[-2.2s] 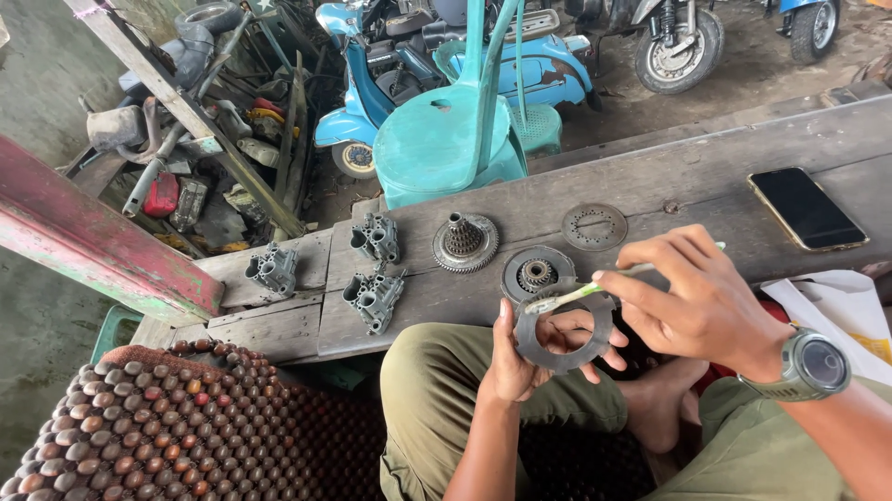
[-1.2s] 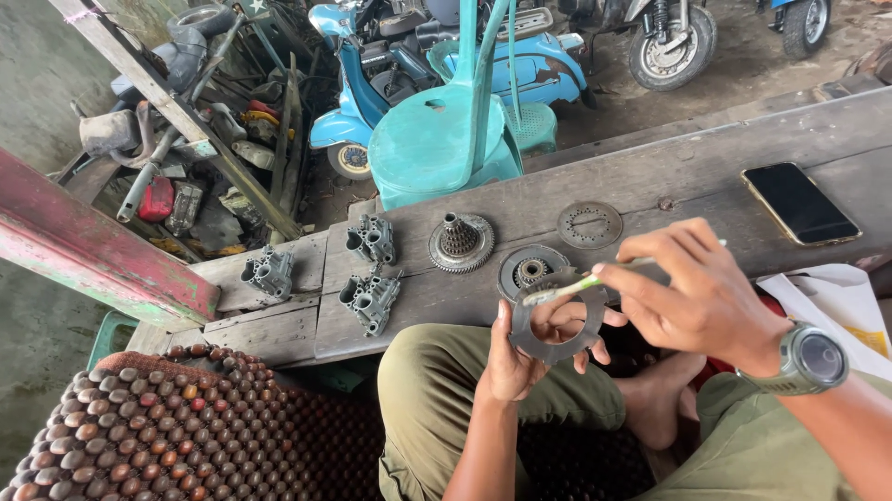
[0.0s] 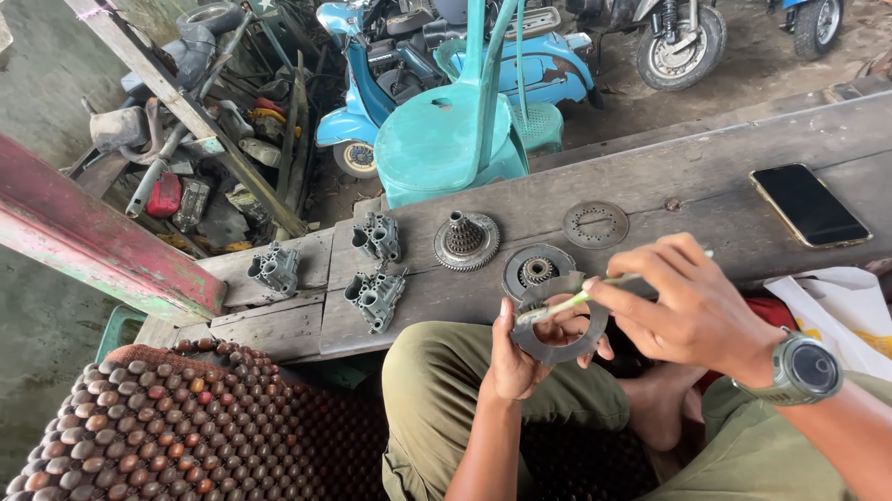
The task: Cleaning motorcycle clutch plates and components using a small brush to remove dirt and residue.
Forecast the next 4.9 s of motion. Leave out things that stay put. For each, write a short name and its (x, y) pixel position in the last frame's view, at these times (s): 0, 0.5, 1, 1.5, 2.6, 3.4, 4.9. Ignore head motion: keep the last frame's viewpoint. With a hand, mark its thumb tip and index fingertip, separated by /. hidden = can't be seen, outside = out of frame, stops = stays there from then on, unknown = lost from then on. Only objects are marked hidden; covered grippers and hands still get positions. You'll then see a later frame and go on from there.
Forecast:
ring-shaped metal clutch plate: (560, 320) (555, 320) (555, 317) (561, 316) (519, 345) (435, 361) (517, 306)
green and white toothbrush: (613, 285) (628, 266) (620, 278) (630, 265) (566, 295) (473, 320) (576, 249)
left hand: (506, 299)/(604, 316) (504, 310)/(607, 303) (496, 308)/(601, 334) (501, 306)/(593, 276) (460, 323)/(572, 356) (381, 341)/(481, 337) (463, 271)/(542, 253)
right hand: (616, 297)/(593, 287) (611, 290)/(607, 267) (613, 297)/(600, 280) (632, 279)/(607, 267) (586, 299)/(556, 294) (506, 319)/(458, 317) (610, 255)/(558, 251)

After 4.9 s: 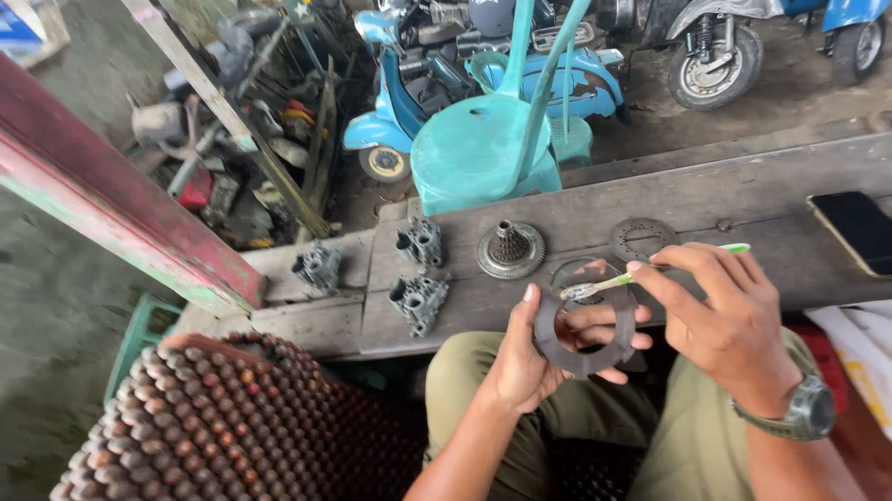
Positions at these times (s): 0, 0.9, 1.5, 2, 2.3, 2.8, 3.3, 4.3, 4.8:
ring-shaped metal clutch plate: (585, 323) (602, 353) (605, 359) (602, 360) (603, 361) (604, 359) (600, 357) (595, 358) (594, 353)
green and white toothbrush: (652, 269) (653, 302) (674, 294) (666, 300) (658, 306) (669, 295) (649, 312) (664, 301) (655, 308)
left hand: (533, 284)/(611, 270) (559, 320)/(634, 293) (567, 335)/(632, 296) (557, 332)/(628, 297) (560, 336)/(626, 296) (557, 328)/(625, 291) (551, 326)/(623, 290) (558, 334)/(623, 288) (557, 342)/(625, 300)
right hand: (688, 276)/(633, 269) (663, 306)/(653, 305) (679, 298)/(675, 296) (674, 309)/(665, 302) (667, 313)/(661, 307) (676, 300)/(673, 295) (655, 318)/(649, 312) (669, 309)/(663, 300) (655, 312)/(653, 306)

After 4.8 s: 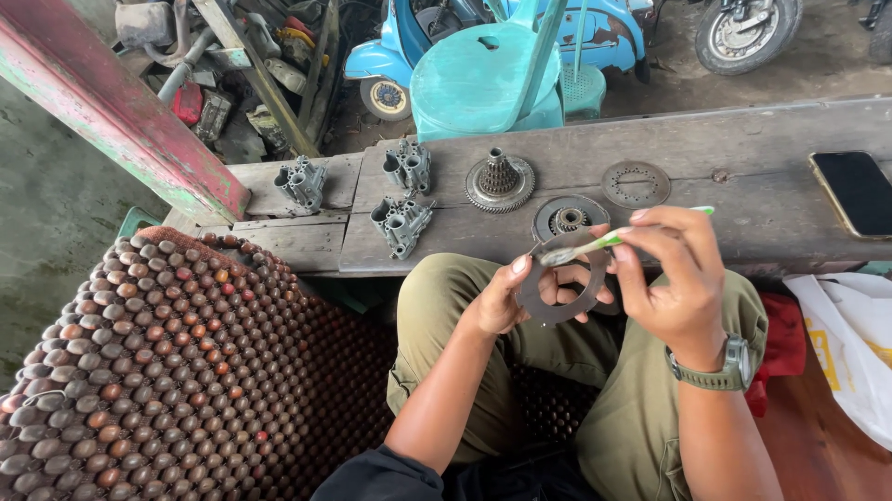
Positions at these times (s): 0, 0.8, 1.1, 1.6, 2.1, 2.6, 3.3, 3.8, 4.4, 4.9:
green and white toothbrush: (626, 234) (634, 232) (633, 227) (618, 244) (628, 228) (616, 243) (615, 248) (630, 234) (622, 241) (641, 237)
left hand: (525, 262)/(599, 228) (525, 272)/(596, 227) (516, 268)/(588, 221) (527, 277)/(588, 224) (519, 276)/(588, 220) (522, 288)/(579, 219) (531, 296)/(575, 218) (536, 303)/(578, 219) (533, 306)/(576, 216) (536, 298)/(577, 215)
right hand: (625, 239)/(624, 231) (638, 234)/(635, 223) (638, 230)/(638, 221) (618, 246)/(617, 238) (631, 230)/(630, 221) (619, 241)/(618, 232) (616, 248)/(615, 237) (630, 235)/(628, 225) (624, 239)/(624, 229) (644, 242)/(645, 229)

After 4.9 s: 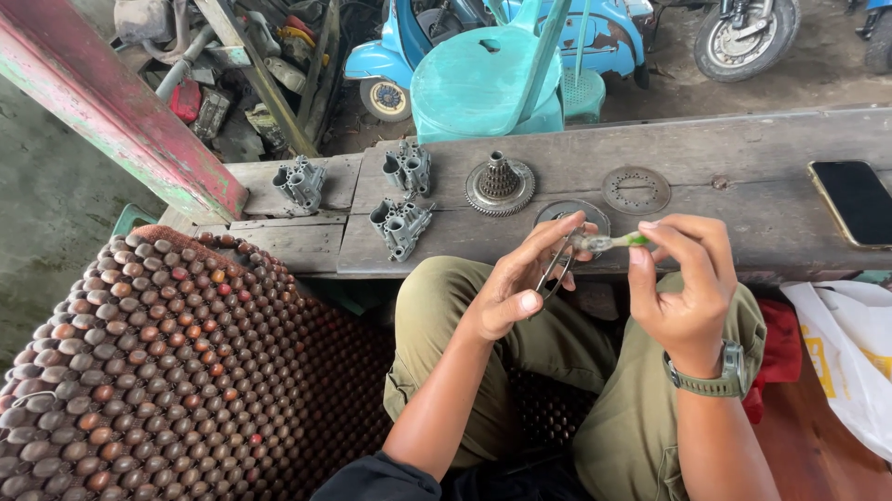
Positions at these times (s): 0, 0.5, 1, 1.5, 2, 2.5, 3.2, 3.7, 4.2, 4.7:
green and white toothbrush: (643, 239) (620, 249) (626, 242) (601, 252) (616, 241) (590, 259) (595, 257) (613, 241) (623, 236) (606, 248)
left hand: (537, 299)/(579, 217) (538, 308)/(578, 215) (539, 308)/(579, 219) (521, 279)/(572, 213) (521, 279)/(574, 215) (514, 274)/(570, 209) (516, 273)/(568, 216) (524, 280)/(576, 217) (538, 287)/(585, 220) (532, 285)/(573, 218)
right hand: (646, 245)/(647, 231) (625, 247)/(619, 232) (624, 240)/(622, 225) (602, 249)/(596, 236) (618, 241)/(610, 228) (600, 258)/(591, 247) (601, 255)/(595, 244) (617, 240)/(617, 226) (628, 236)/(625, 222) (616, 246)/(610, 231)

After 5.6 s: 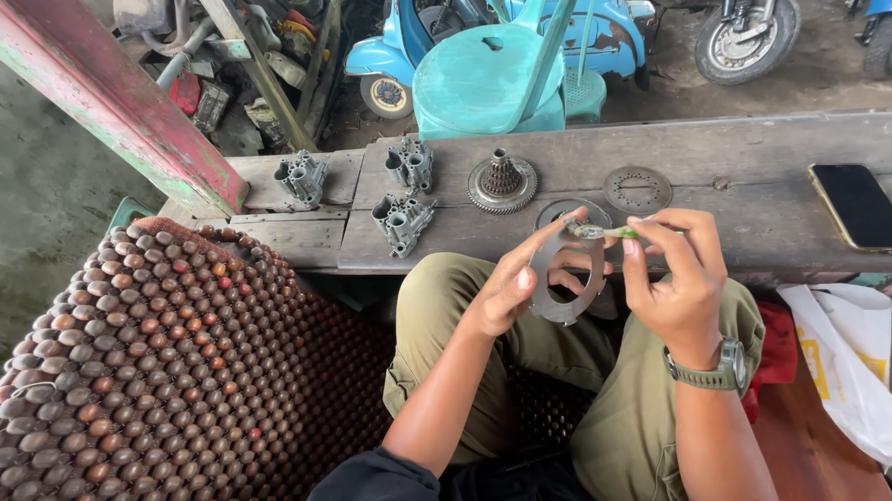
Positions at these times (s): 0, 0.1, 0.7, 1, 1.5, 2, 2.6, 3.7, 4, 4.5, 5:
ring-shaped metal clutch plate: (567, 274) (569, 277) (556, 269) (549, 263) (543, 262) (535, 257) (528, 252) (528, 255) (533, 259) stops
green and white toothbrush: (633, 232) (627, 237) (637, 232) (643, 229) (642, 236) (653, 231) (647, 231) (643, 233) (646, 230) (646, 230) (637, 234)
left hand: (535, 280)/(583, 216) (534, 281)/(587, 219) (519, 254)/(584, 216) (509, 247)/(578, 213) (501, 248)/(572, 210) (490, 239)/(563, 210) (478, 237)/(550, 215) (479, 238)/(551, 217) (488, 242)/(551, 215) (489, 242)/(548, 216) (496, 239)/(558, 219)
right hand: (635, 233)/(630, 217) (633, 235)/(627, 220) (644, 235)/(642, 226) (650, 233)/(648, 227) (635, 241)/(637, 236) (649, 236)/(650, 228) (641, 239)/(642, 230) (634, 239)/(637, 229) (643, 234)/(644, 228) (641, 234)/(641, 227) (632, 239)/(631, 229)

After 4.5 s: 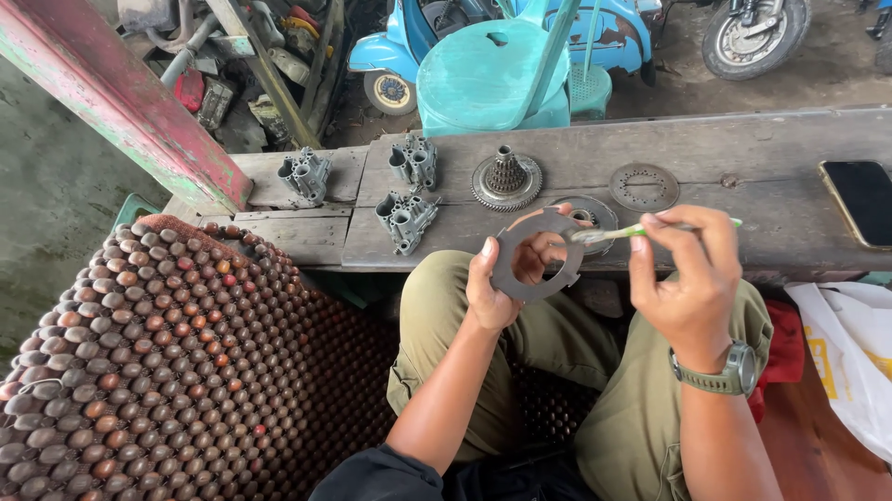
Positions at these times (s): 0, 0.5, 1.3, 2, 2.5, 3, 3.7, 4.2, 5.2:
green and white toothbrush: (652, 228) (643, 233) (659, 226) (649, 229) (641, 229) (637, 230) (627, 235) (634, 229) (626, 233)
left hand: (493, 240)/(552, 213) (500, 237)/(562, 217) (487, 236)/(549, 210) (508, 240)/(572, 215) (511, 241)/(579, 214) (515, 253)/(584, 212) (508, 249)/(582, 207) (491, 244)/(567, 201) (504, 242)/(569, 199)
right hand: (647, 232)/(647, 225) (638, 237)/(637, 227) (655, 229)/(655, 219) (647, 231)/(647, 222) (642, 233)/(642, 222) (636, 230)/(633, 218) (625, 235)/(621, 222) (631, 230)/(626, 217) (623, 237)/(620, 224)

